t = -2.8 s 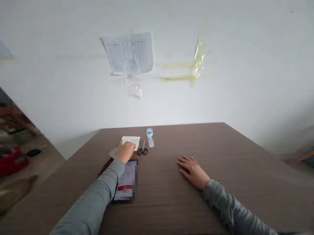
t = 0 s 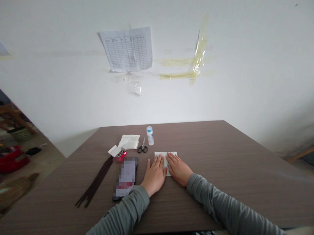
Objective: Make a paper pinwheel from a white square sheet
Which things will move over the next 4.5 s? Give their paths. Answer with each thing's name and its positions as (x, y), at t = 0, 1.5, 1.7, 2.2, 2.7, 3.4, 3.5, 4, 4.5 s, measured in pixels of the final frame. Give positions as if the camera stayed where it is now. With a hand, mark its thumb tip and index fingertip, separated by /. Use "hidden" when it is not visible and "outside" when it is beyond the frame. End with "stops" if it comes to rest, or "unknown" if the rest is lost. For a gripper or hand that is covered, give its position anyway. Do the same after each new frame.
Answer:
left hand: (163, 168)/(167, 159) (162, 167)/(165, 158) (162, 169)/(162, 158) (161, 168)/(158, 156) (158, 166)/(162, 160) (159, 171)/(164, 162) (160, 172)/(164, 161) (163, 179)/(164, 164) (158, 169)/(162, 165)
right hand: (168, 167)/(161, 158) (170, 168)/(163, 158) (172, 167)/(167, 154) (173, 166)/(171, 153) (179, 162)/(179, 165) (176, 166)/(172, 156) (177, 166)/(173, 154) (175, 176)/(168, 163) (175, 169)/(171, 162)

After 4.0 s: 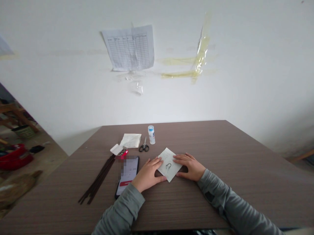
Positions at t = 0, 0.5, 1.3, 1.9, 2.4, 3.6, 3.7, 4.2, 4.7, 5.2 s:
left hand: (165, 178)/(165, 163) (160, 168)/(164, 164) (154, 164)/(160, 156) (157, 164)/(162, 162) (157, 164)/(161, 164) (158, 163)/(162, 162) (159, 163)/(162, 162) (158, 163)/(162, 162) (160, 162)/(162, 163) (161, 160)/(166, 161)
right hand: (176, 175)/(170, 162) (177, 169)/(173, 161) (179, 160)/(174, 157) (177, 161)/(171, 160) stops

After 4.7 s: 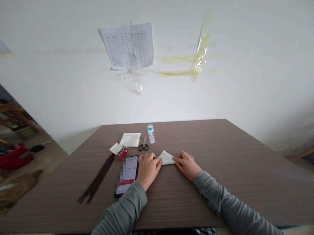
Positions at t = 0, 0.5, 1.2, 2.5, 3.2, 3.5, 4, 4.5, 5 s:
left hand: (159, 161)/(161, 162) (160, 159)/(165, 160) stops
right hand: (176, 162)/(170, 159) (177, 162)/(170, 159) (174, 160)/(171, 161) (180, 163)/(177, 154) (187, 164)/(178, 154) (181, 158)/(177, 155) (170, 165)/(170, 153) (179, 164)/(177, 152) (184, 164)/(177, 151)

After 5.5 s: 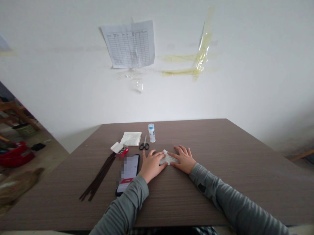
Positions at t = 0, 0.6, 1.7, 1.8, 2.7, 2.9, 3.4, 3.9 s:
left hand: (164, 163)/(167, 157) (161, 164)/(164, 157) (147, 162)/(154, 156) (151, 161)/(157, 155) (164, 164)/(165, 157) (164, 163)/(165, 156) (159, 165)/(162, 158) (152, 166)/(157, 157)
right hand: (169, 163)/(166, 153) (170, 164)/(167, 152) (171, 163)/(168, 152) (171, 163)/(167, 152) (167, 164)/(167, 152) (168, 164)/(167, 152) (179, 163)/(174, 152) (185, 163)/(179, 154)

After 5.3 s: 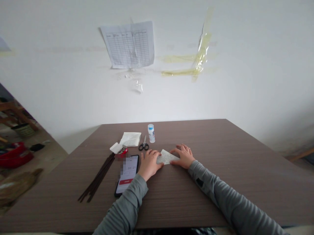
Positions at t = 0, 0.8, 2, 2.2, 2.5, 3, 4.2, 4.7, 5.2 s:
left hand: (160, 164)/(162, 157) (151, 165)/(154, 159) (153, 162)/(156, 161) (153, 162)/(156, 161) (153, 162)/(156, 160) (153, 162)/(156, 159) (156, 164)/(164, 159) (159, 167)/(165, 163) (163, 168)/(168, 164)
right hand: (169, 164)/(169, 153) (180, 161)/(178, 153) (176, 158)/(172, 154) (176, 159)/(172, 154) (177, 159)/(174, 155) (177, 158)/(176, 158) (178, 160)/(170, 158) (173, 165)/(167, 157) (175, 163)/(167, 159)

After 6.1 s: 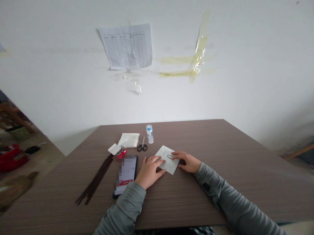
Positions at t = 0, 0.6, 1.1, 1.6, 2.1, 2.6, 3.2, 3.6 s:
left hand: (164, 170)/(166, 162) (162, 164)/(165, 164) (160, 162)/(161, 165) (154, 161)/(160, 156) (154, 161)/(160, 159) (155, 161)/(159, 160) (155, 160)/(158, 161) (155, 161)/(160, 159)
right hand: (179, 166)/(169, 160) (174, 167)/(170, 163) (174, 161)/(174, 163) (175, 156)/(173, 153) (176, 158)/(171, 156) stops

